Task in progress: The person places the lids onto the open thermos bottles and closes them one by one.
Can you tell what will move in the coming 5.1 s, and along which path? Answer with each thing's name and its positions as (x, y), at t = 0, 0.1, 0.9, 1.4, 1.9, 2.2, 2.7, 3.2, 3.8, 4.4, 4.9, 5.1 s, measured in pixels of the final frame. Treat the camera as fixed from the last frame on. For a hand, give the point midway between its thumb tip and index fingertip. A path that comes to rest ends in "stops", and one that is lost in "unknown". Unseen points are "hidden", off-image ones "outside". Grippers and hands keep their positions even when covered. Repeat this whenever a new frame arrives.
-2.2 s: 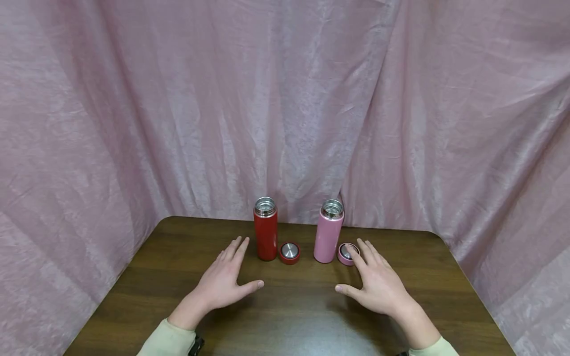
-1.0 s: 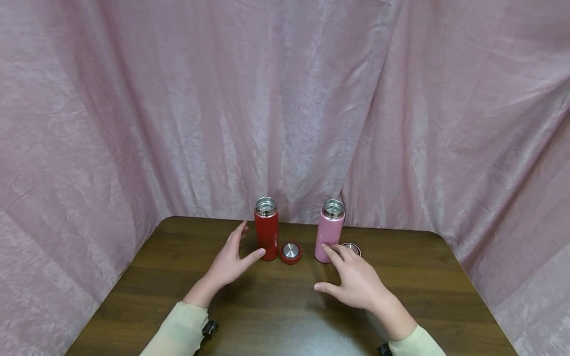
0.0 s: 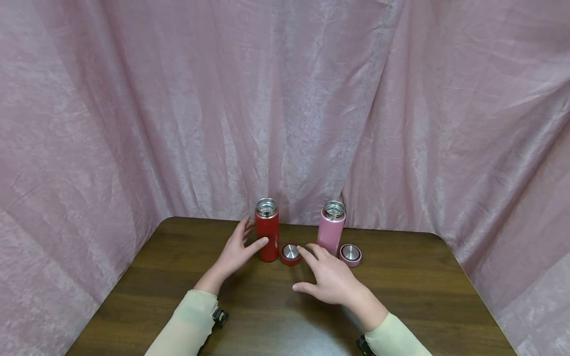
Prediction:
red thermos bottle: (268, 232) (268, 232) (268, 232) (268, 232) (269, 231) (268, 232) (268, 232) (268, 232) (270, 237) (275, 243) (284, 253) (288, 259)
red lid with steel top: (290, 254) (290, 254) (290, 254) (290, 254) (290, 254) (288, 254) (288, 254) (288, 254) (292, 257) (300, 259) (310, 263) (314, 265)
left hand: (255, 225) (256, 224) (262, 221) (264, 223) (267, 226) (267, 226) (269, 226) (269, 227) (272, 232) (276, 238) (285, 249) (289, 256)
right hand: (294, 265) (292, 264) (284, 254) (282, 254) (282, 256) (282, 255) (283, 253) (284, 253) (287, 256) (292, 260) (303, 263) (306, 264)

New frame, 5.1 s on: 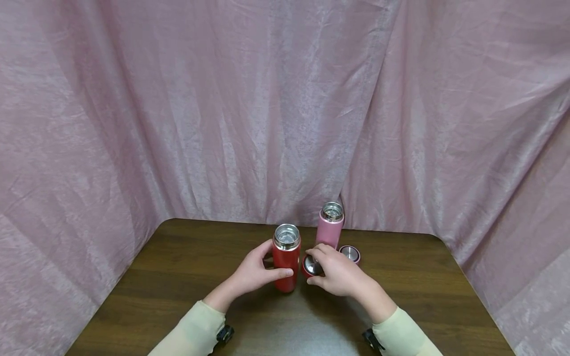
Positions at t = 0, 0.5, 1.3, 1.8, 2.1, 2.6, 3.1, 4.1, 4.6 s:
red thermos bottle: (286, 260) (293, 274) (304, 288) (310, 295) stops
red lid with steel top: (312, 266) (319, 271) (330, 271) (335, 268) (337, 264) (339, 255) (339, 250) (337, 244) (332, 247)
left hand: (288, 257) (296, 270) (306, 285) (311, 292) stops
right hand: (305, 266) (312, 271) (321, 271) (325, 266) (327, 263) (330, 254) (328, 249) (325, 246) (320, 249)

